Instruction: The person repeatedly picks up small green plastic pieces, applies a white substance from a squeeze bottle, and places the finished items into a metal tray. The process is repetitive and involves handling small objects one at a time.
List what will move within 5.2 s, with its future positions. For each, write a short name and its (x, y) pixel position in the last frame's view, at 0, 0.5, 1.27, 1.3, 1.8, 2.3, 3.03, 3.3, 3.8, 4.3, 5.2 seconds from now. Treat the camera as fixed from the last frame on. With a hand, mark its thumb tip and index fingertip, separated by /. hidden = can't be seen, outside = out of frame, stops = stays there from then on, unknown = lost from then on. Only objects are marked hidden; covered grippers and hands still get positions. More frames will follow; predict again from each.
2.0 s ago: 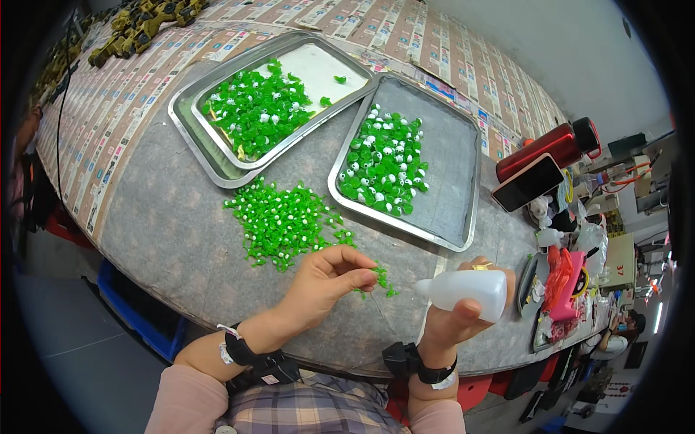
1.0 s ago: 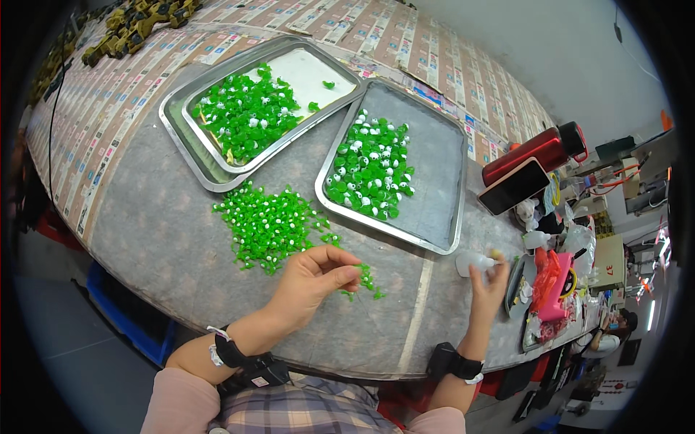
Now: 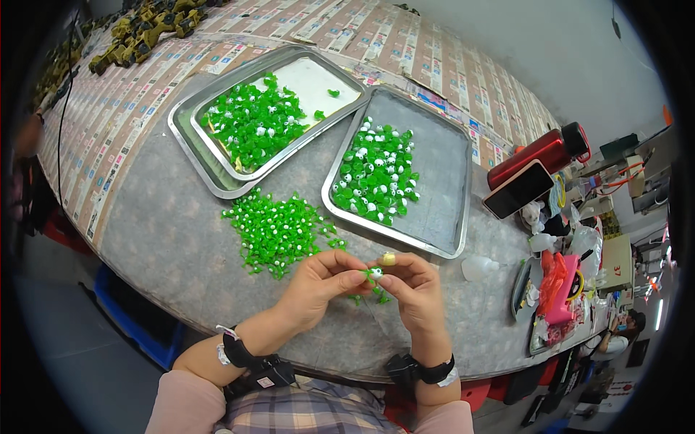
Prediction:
translucent white squeeze bottle: (478, 268) (478, 268) (478, 268) (478, 268) (478, 268) (478, 268) (501, 264) (497, 279) (442, 296) stops
small green plastic piece: hidden hidden hidden hidden (385, 298) (379, 290) (368, 276) stops
left hand: (358, 273)/(363, 269) (357, 271)/(361, 267) (365, 287)/(362, 281) (365, 287)/(362, 281) (296, 159)/(288, 137) (377, 321)/(393, 310) (357, 278)/(360, 270) stops
right hand: (382, 279)/(384, 258) (388, 278)/(392, 261) (382, 286)/(378, 269) (381, 286)/(376, 269) (396, 300)/(403, 290) (388, 320)/(387, 311) (491, 267)/(497, 252) (497, 299)/(513, 264) (415, 315)/(454, 278) (426, 311)/(457, 275) (430, 311)/(456, 274)

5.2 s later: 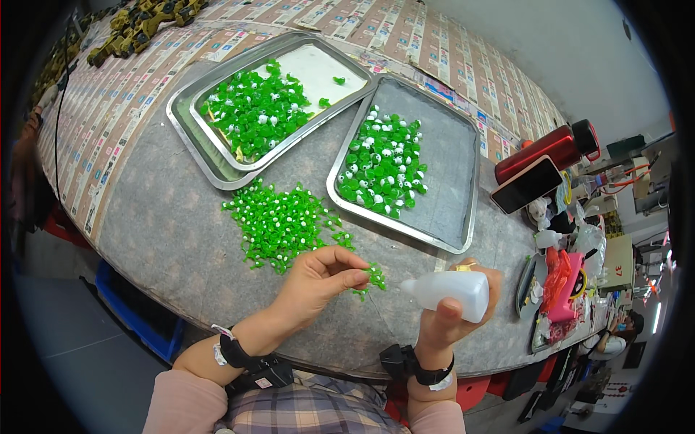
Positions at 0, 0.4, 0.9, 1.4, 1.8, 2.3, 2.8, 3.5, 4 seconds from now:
translucent white squeeze bottle: (452, 293) (509, 244) (485, 265) stops
green and white plastic ball piece: hidden hidden hidden (427, 208) (381, 280) (386, 272) (380, 275) (340, 203) hidden
left hand: (362, 275)/(363, 267) (360, 269)/(361, 264) (360, 271)/(361, 266) (356, 271)/(358, 266) (368, 285)/(370, 277) (360, 271)/(364, 265) (365, 278)/(367, 272) (331, 206)/(330, 199) (370, 270)/(377, 261)
right hand: (442, 311)/(467, 272) (510, 250)/(517, 239) (498, 244)/(517, 228) (427, 218)/(433, 206) (382, 285)/(383, 265) (389, 278)/(393, 261) (384, 280)/(387, 258) (400, 273)/(403, 263) (395, 283)/(401, 273)

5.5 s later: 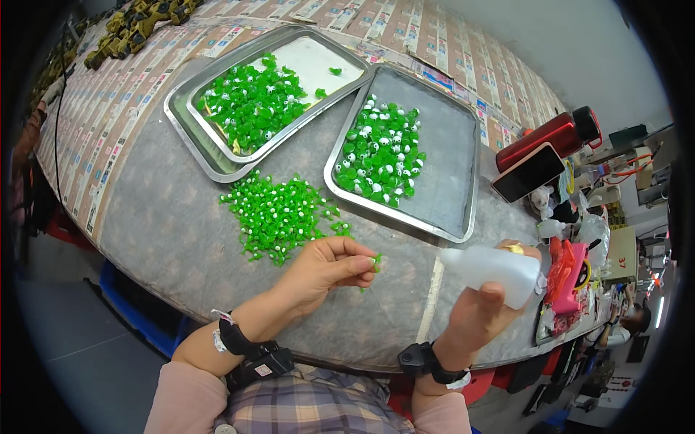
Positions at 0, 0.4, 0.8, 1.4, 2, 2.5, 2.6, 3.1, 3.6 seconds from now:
translucent white squeeze bottle: (494, 272) (454, 280) (454, 278) (461, 280) (467, 278) (492, 244) stops
small green plastic piece: (377, 261) (376, 261) (377, 260) (376, 260) (375, 260) (373, 256) (374, 255) (367, 252) (362, 248)
green and white plastic ball piece: hidden hidden hidden hidden hidden hidden hidden (407, 186) (382, 249)
left hand: (366, 258)/(371, 257) (367, 257)/(371, 261) (367, 256)/(369, 260) (365, 259)/(369, 254) (365, 261)/(368, 251) (364, 255)/(366, 248) (363, 255)/(367, 250) (358, 252)/(362, 245) (351, 252)/(353, 245)
right hand: (495, 293)/(517, 248) (407, 296)/(466, 257) (409, 290)/(466, 254) (433, 298)/(472, 258) (448, 284)/(486, 255) (489, 245)/(504, 233) (500, 246)/(521, 237) (412, 194)/(415, 186) (385, 257)/(386, 239)

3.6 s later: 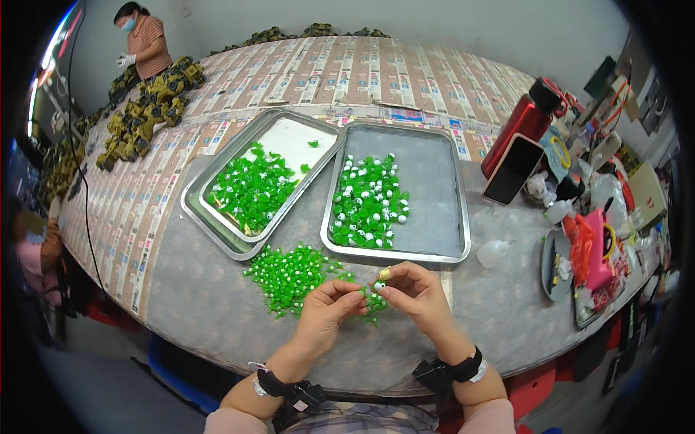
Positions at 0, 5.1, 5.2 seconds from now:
right hand: (383, 292)/(381, 277) (394, 274)/(389, 270) (396, 274)/(391, 271)

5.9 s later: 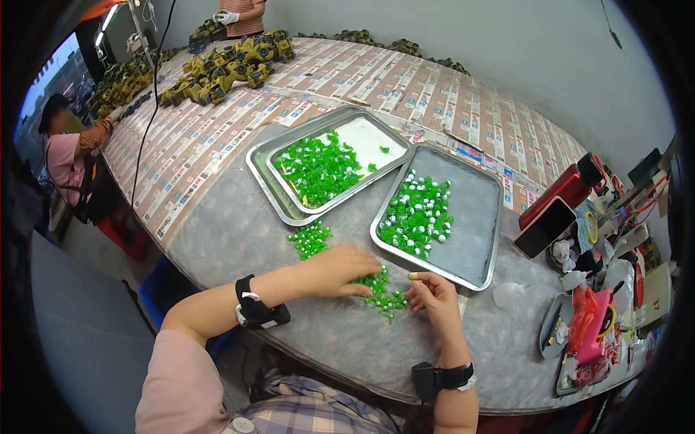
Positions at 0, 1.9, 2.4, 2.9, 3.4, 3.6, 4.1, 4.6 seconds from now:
left hand: (369, 292)/(380, 268) (311, 237)/(314, 220) (337, 270)/(348, 237) (330, 191)/(313, 156) (369, 161)/(353, 139) (338, 164)/(332, 152) (299, 224)/(293, 212) (289, 238)/(290, 221)
right hand: (417, 283)/(413, 279) (432, 266)/(440, 259) (432, 267)/(440, 259) (428, 266)/(436, 260) (428, 268)/(437, 260) (430, 268)/(439, 260) (430, 266)/(438, 260) (433, 273)/(441, 266)

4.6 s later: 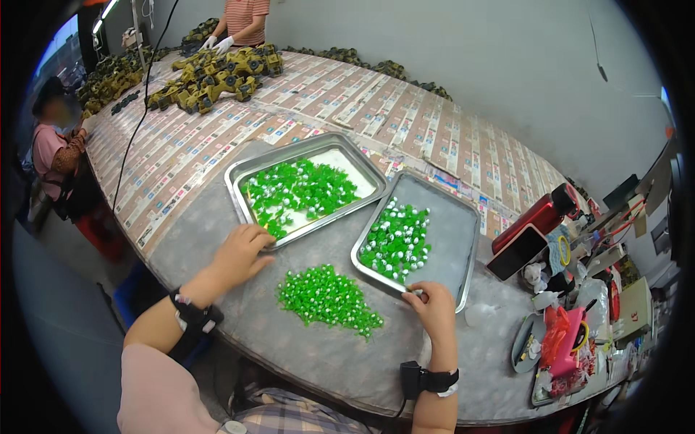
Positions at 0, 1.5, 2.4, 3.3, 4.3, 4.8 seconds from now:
pile of small green plastic pieces: (328, 298) (328, 298) (328, 298) (343, 310) (331, 296) (331, 296)
left hand: (271, 258)/(272, 241) (287, 274)/(288, 267) (290, 276)/(292, 267) (327, 334)/(348, 285) (358, 271)/(373, 286) (385, 330)/(387, 322)
right hand: (408, 294)/(416, 288) (380, 221)/(386, 214) (421, 268)/(427, 260) (356, 342)/(359, 302) (394, 325)/(398, 318) (405, 327)/(408, 322)

